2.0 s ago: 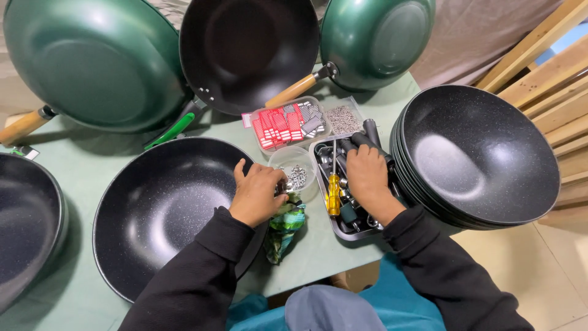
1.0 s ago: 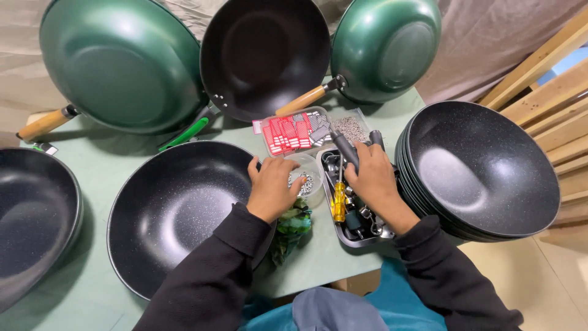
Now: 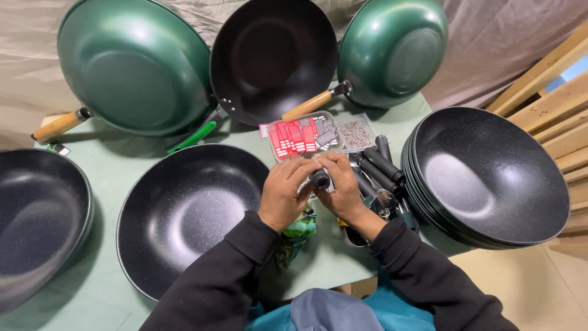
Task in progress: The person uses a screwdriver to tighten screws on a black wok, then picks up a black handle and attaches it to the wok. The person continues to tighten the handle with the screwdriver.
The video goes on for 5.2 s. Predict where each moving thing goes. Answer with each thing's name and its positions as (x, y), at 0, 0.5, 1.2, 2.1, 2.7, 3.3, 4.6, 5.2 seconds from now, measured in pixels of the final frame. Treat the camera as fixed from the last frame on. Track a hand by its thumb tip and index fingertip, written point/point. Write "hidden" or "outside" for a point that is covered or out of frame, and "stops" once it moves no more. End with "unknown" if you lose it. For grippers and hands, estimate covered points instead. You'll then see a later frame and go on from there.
black cylindrical wok handle: (320, 178) (314, 177) (308, 178) (302, 171) (297, 162) (294, 159) (314, 188) (316, 178)
left hand: (315, 180)/(320, 166) (311, 179)/(316, 167) (304, 162)/(310, 153) (291, 157)/(294, 153) (304, 169)/(294, 155) (299, 167)/(292, 151) (291, 211)/(288, 192) (293, 205)/(287, 187)
right hand: (312, 181)/(314, 160) (307, 178)/(310, 159) (312, 165)/(304, 153) (299, 154)/(291, 151) (301, 177)/(296, 160) (298, 172)/(294, 160) (297, 199)/(300, 192) (299, 184)/(303, 176)

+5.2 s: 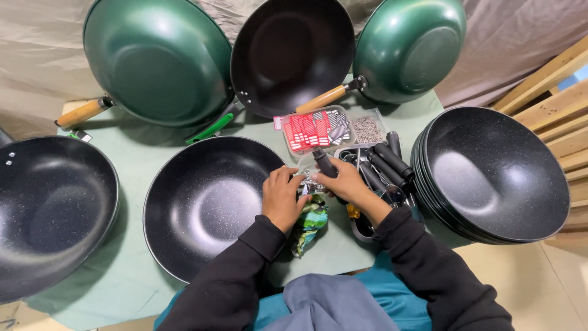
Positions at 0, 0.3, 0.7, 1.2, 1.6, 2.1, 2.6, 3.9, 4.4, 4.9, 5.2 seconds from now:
black cylindrical wok handle: (330, 172) (339, 159) (338, 162) (335, 164) (340, 177) (340, 181) stops
right hand: (314, 177)/(317, 169) (325, 161)/(330, 152) (321, 165)/(325, 151) (326, 170)/(327, 152) (333, 184)/(333, 170) (336, 190)/(329, 176) (336, 191)/(328, 177) (335, 193)/(329, 180) (336, 193)/(328, 180) (330, 196)/(326, 181) (331, 194)/(329, 180)

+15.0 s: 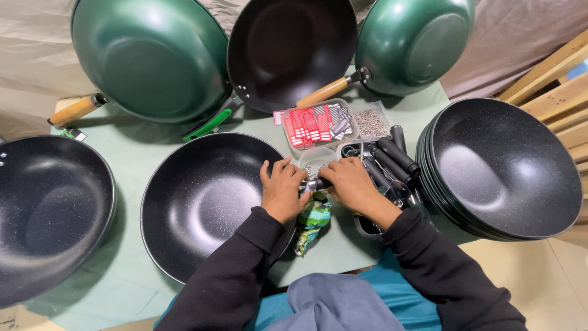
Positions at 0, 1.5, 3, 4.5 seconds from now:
left hand: (308, 193)/(305, 182) (306, 190)/(303, 174) (309, 189)/(304, 175) (365, 213)/(363, 197)
right hand: (329, 190)/(324, 177) (314, 186)/(313, 172) (319, 187)/(318, 170) (374, 193)/(376, 189)

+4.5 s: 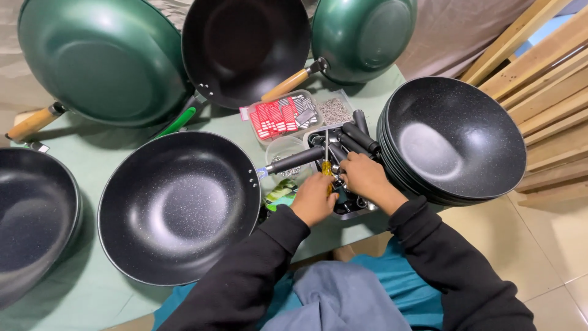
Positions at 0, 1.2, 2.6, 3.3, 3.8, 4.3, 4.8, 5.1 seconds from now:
dark green handle end cap: (342, 196) hidden (309, 169) (278, 165) (276, 166) (266, 167) (244, 154) (214, 146)
long metal eye bolt: hidden hidden (319, 148) (278, 132) (272, 144) (253, 163) (269, 163) (290, 149)
left hand: (337, 196)/(333, 181) (342, 201)/(343, 186) (297, 184)/(299, 174) (272, 180)/(268, 161) (279, 179)/(270, 163) (273, 172)/(264, 158) (254, 158)/(240, 142) (226, 147)/(207, 137)
right hand: (343, 176)/(345, 173) (338, 166)/(339, 166) (310, 155)/(308, 144) (273, 180)/(278, 152) (287, 178)/(277, 152) (286, 180)/(282, 171) (286, 174)/(284, 169) (304, 159)/(302, 155)

